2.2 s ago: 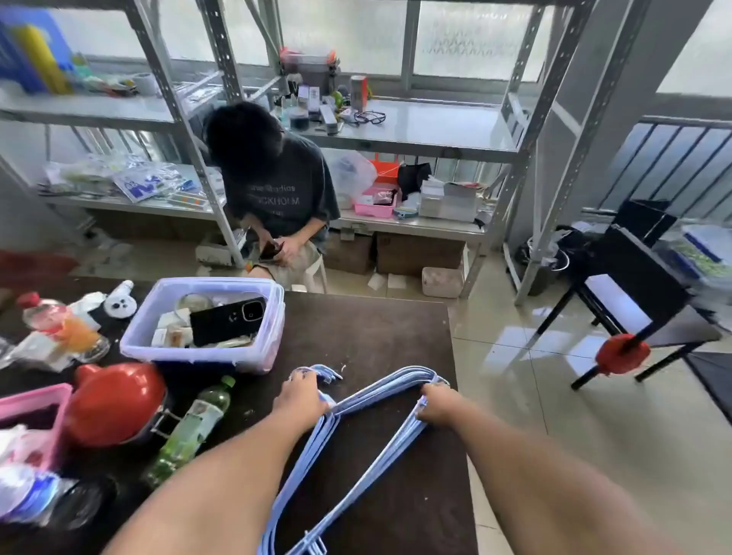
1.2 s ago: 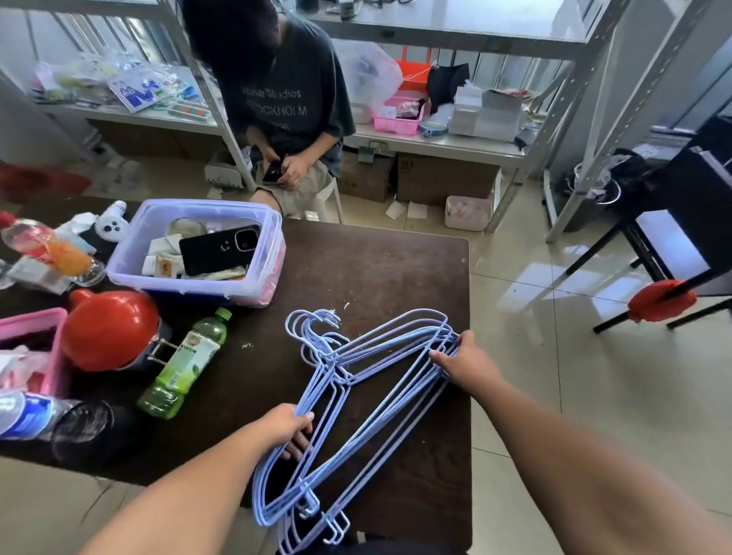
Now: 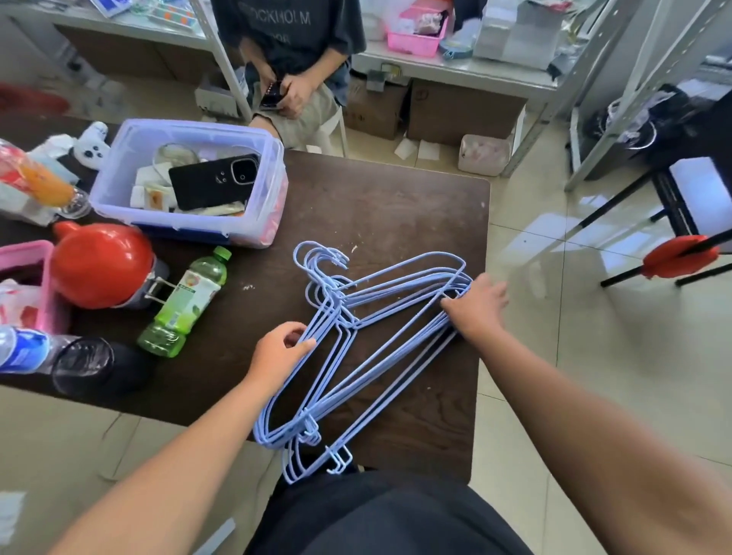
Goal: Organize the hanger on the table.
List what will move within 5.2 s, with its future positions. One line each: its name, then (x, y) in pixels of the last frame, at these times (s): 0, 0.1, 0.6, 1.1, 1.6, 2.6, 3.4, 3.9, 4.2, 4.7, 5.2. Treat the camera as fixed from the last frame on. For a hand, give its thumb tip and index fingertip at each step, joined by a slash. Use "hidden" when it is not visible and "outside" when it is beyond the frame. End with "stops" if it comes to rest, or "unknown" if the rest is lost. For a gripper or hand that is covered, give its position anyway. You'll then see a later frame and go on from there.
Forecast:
bunch of light blue hangers: (355, 349) (358, 345) (359, 339) (359, 339) (355, 337) (359, 342) (354, 335) (357, 338) (351, 337) (353, 333) (358, 348)
left hand: (313, 341)/(307, 331) (307, 341)/(298, 325) (361, 376)/(358, 386) (357, 374)/(356, 375) (353, 366)/(350, 376) (360, 377)/(355, 381) (350, 357)/(347, 365) (350, 365)/(350, 373) (345, 352)/(343, 356) (305, 339)/(297, 322) (314, 359)/(313, 365)
right hand: (447, 302)/(473, 291) (444, 301)/(455, 280) (399, 336)/(398, 328) (404, 341)/(403, 337) (404, 334)/(396, 332) (402, 352)/(401, 341) (433, 315)/(425, 297) (443, 279)/(443, 290) (439, 274)/(438, 277) (456, 283)/(455, 285) (459, 297)/(460, 301)

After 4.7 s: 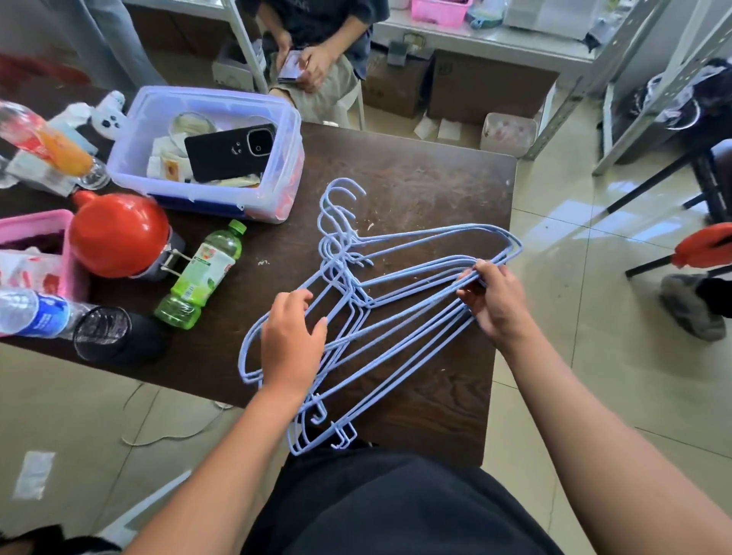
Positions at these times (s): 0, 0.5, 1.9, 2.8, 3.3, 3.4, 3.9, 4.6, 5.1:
bunch of light blue hangers: (368, 311) (372, 326) (374, 332) (376, 324) (380, 321) (381, 322) (380, 328) stops
left hand: (319, 315)/(312, 298) (327, 336)/(326, 342) (316, 326)/(310, 338) (317, 316)/(320, 336) (327, 322)/(332, 335) (326, 324)/(329, 338) (309, 315)/(305, 327) (317, 324)/(315, 334) (314, 323)/(311, 334)
right hand: (477, 263)/(476, 265) (479, 277)/(480, 282) (473, 299)/(469, 308) (476, 283)/(475, 276) (476, 285)/(481, 286) (481, 285)/(484, 286) (479, 284)/(482, 285) (482, 294)/(482, 296) (477, 293)/(481, 291)

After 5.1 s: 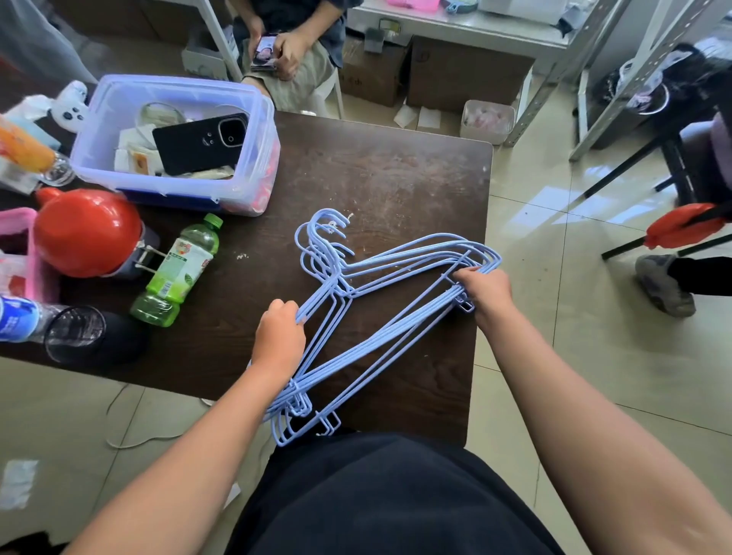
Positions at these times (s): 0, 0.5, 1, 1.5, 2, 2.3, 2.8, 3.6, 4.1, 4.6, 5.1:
left hand: (296, 315)/(294, 327) (301, 312)/(305, 314) (320, 306)/(312, 319) (312, 315)/(305, 333) (320, 324)/(308, 341) (313, 329)/(304, 324) (313, 323)/(303, 337) (314, 319)/(307, 336) (323, 323)/(317, 325) (323, 332)/(311, 344) (318, 319)/(314, 335)
right hand: (456, 280)/(460, 277) (473, 266)/(479, 265) (486, 273)/(487, 287) (474, 291)/(477, 286) (474, 294)/(476, 287) (461, 299)/(473, 297) (468, 296)/(476, 295) (478, 279)/(478, 291) (473, 288)/(477, 291) (460, 287)/(469, 281) (461, 277)/(466, 274)

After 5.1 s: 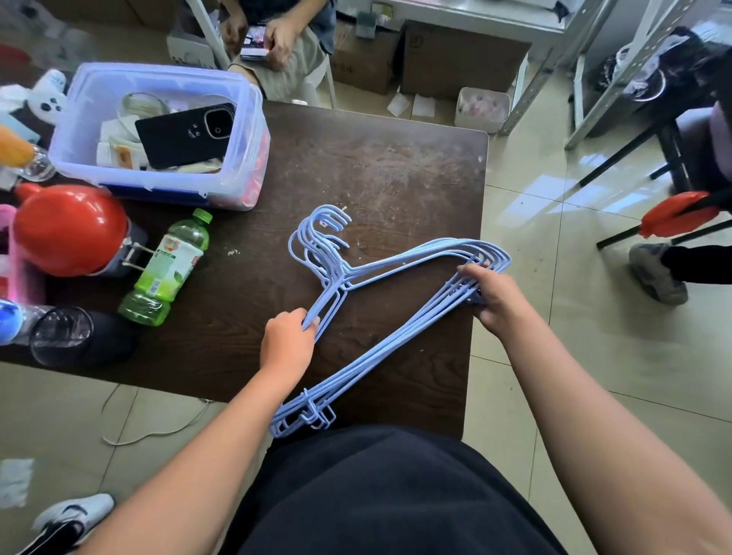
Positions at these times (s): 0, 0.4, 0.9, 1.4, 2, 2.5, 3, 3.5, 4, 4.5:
bunch of light blue hangers: (366, 316) (375, 318) (377, 321) (378, 316) (377, 312) (377, 318) (378, 318) (377, 313) (380, 313) (382, 317)
left hand: (312, 316)/(308, 332) (318, 313)/(313, 328) (328, 317)/(323, 336) (330, 319)/(330, 335) (326, 312)/(324, 330) (323, 318)/(321, 325) (325, 319)/(316, 321) (319, 311)/(315, 320) (320, 319)/(319, 331) (322, 320)/(319, 336)
right hand: (457, 271)/(462, 267) (486, 275)/(480, 285) (501, 274)/(500, 297) (530, 278)/(494, 272) (518, 271)/(485, 271) (467, 290)/(471, 286) (470, 296)/(475, 292) (468, 296)/(469, 291) (495, 275)/(482, 284) (497, 279)/(487, 281)

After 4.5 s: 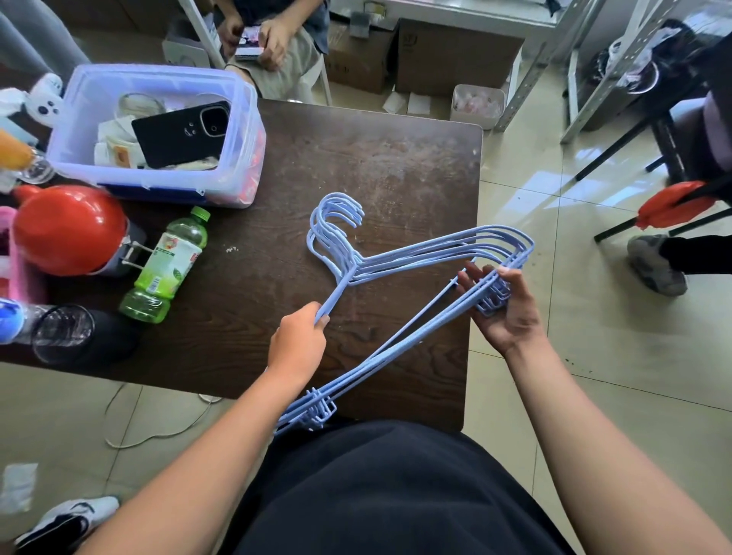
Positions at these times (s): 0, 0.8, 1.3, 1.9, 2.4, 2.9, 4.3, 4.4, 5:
bunch of light blue hangers: (380, 309) (373, 307) (370, 306) (373, 308) (363, 331) (352, 327) (348, 326) stops
left hand: (321, 313)/(318, 328) (322, 315)/(318, 332) (321, 310)/(317, 327) (325, 318)/(319, 323) (312, 324)/(306, 317) (372, 287)/(336, 271) (330, 302)/(309, 284) (318, 322)/(301, 300) (337, 303)/(328, 304)
right hand: (493, 268)/(484, 270) (469, 266)/(474, 260) (457, 259)/(463, 260) (464, 275)/(477, 265) (471, 366)/(478, 369) (467, 365)/(468, 356) (449, 345)/(465, 329) (411, 335)/(427, 317) (370, 302)/(366, 306)

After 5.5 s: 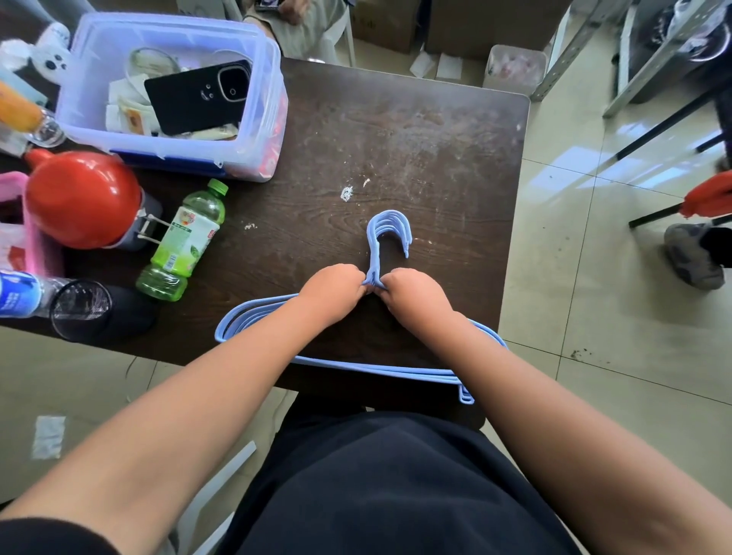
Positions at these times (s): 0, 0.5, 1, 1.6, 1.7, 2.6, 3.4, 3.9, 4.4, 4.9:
left hand: (369, 281)/(354, 287) (322, 300)/(316, 296) (281, 314)/(265, 305) (250, 328)/(241, 333) (255, 337)/(238, 341) (256, 318)/(241, 335) (248, 334)/(238, 337) (258, 313)/(245, 334) (288, 304)/(281, 309) (282, 304)/(283, 312)
right hand: (377, 285)/(389, 295) (465, 328)/(465, 324) (481, 341)/(498, 339) (501, 359)/(507, 376) (488, 361)/(493, 377) (484, 338)/(505, 367) (490, 357)/(500, 371) (486, 344)/(496, 364) (485, 345)/(502, 367) (491, 348)/(499, 369)

